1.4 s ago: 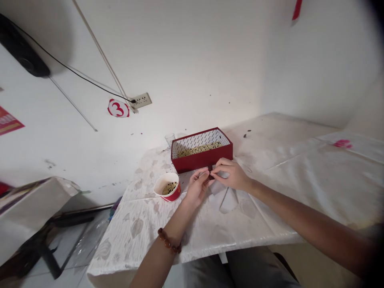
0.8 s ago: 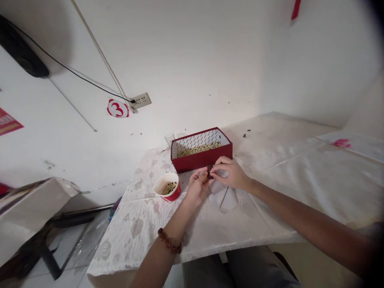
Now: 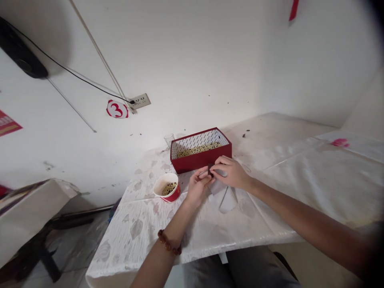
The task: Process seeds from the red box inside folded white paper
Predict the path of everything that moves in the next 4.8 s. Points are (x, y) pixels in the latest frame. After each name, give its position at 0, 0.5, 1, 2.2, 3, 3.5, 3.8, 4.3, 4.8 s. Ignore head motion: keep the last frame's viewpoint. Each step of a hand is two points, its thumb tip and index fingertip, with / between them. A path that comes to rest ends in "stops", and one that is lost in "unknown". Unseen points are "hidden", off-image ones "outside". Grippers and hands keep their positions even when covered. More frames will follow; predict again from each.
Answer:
small dark sandpaper piece: (209, 173) (210, 173) (209, 173) (205, 179) (206, 178) (205, 177) stops
left hand: (213, 176)/(209, 168) (216, 178)/(211, 169) (216, 179)/(211, 169) (213, 180)/(213, 175) (212, 179)/(213, 174) (211, 178)/(211, 171) stops

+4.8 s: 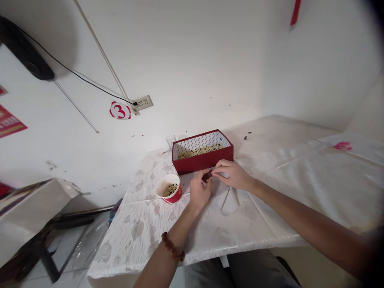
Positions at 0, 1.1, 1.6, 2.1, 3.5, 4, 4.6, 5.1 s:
folded white paper: (226, 200) (226, 200) (226, 200) (226, 200) (226, 200) (227, 197) (227, 189) (232, 193)
left hand: (211, 178)/(211, 171) (212, 179)/(212, 172) (213, 181)/(215, 176) (214, 182)/(215, 176) (208, 184)/(209, 176) (227, 198)/(228, 189) (221, 181)/(226, 178) (230, 193)/(216, 178)
right hand: (215, 173)/(212, 175) (214, 173)/(211, 175) (212, 177)/(212, 179) (213, 176)/(212, 179) (173, 164)/(176, 166) (209, 153)/(211, 149) (213, 157)/(216, 156) (204, 141)/(208, 141)

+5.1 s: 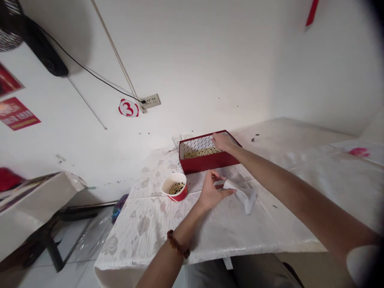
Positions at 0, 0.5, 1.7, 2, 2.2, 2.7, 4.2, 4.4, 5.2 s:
folded white paper: (241, 194) (237, 189) (219, 184) (216, 183) (217, 181) (218, 183) hidden hidden (217, 181)
small seed: hidden (230, 155) (221, 175) (221, 174) (221, 170) stops
left hand: (239, 193)/(224, 178) (233, 183)/(227, 186) unknown
right hand: (211, 141)/(215, 141) (230, 154)/(229, 156) (224, 176)/(221, 175) (224, 176)/(221, 175) (225, 173)/(220, 171) (225, 173)/(219, 171) (225, 175)/(221, 173) (226, 176)/(222, 174) (225, 174)/(220, 172)

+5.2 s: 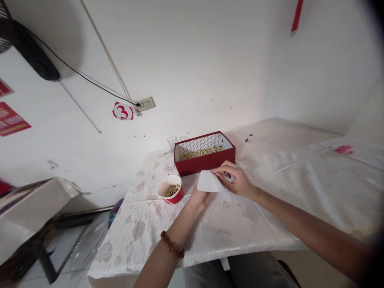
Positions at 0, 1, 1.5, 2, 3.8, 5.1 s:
left hand: (215, 176)/(214, 174) (218, 178)/(215, 177) (217, 177)/(215, 179) (216, 180)/(212, 178) (218, 187)/(210, 180) (213, 178)/(208, 178)

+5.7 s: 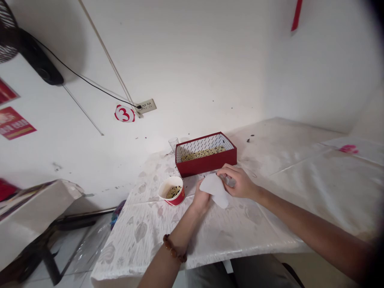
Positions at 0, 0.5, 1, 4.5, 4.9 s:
folded white paper: (215, 189) (212, 188) (215, 187) (207, 184) (208, 185)
small seed: (217, 174) (215, 175) (220, 166) (211, 172) (211, 171)
left hand: (218, 181)/(215, 180) (214, 181)/(212, 180) (220, 180)/(219, 180) (212, 173)/(214, 175) (211, 176)/(209, 175)
right hand: (222, 180)/(218, 178) (221, 181)/(217, 178) (221, 168)/(221, 171) (215, 176)/(211, 174) (216, 177)/(213, 174)

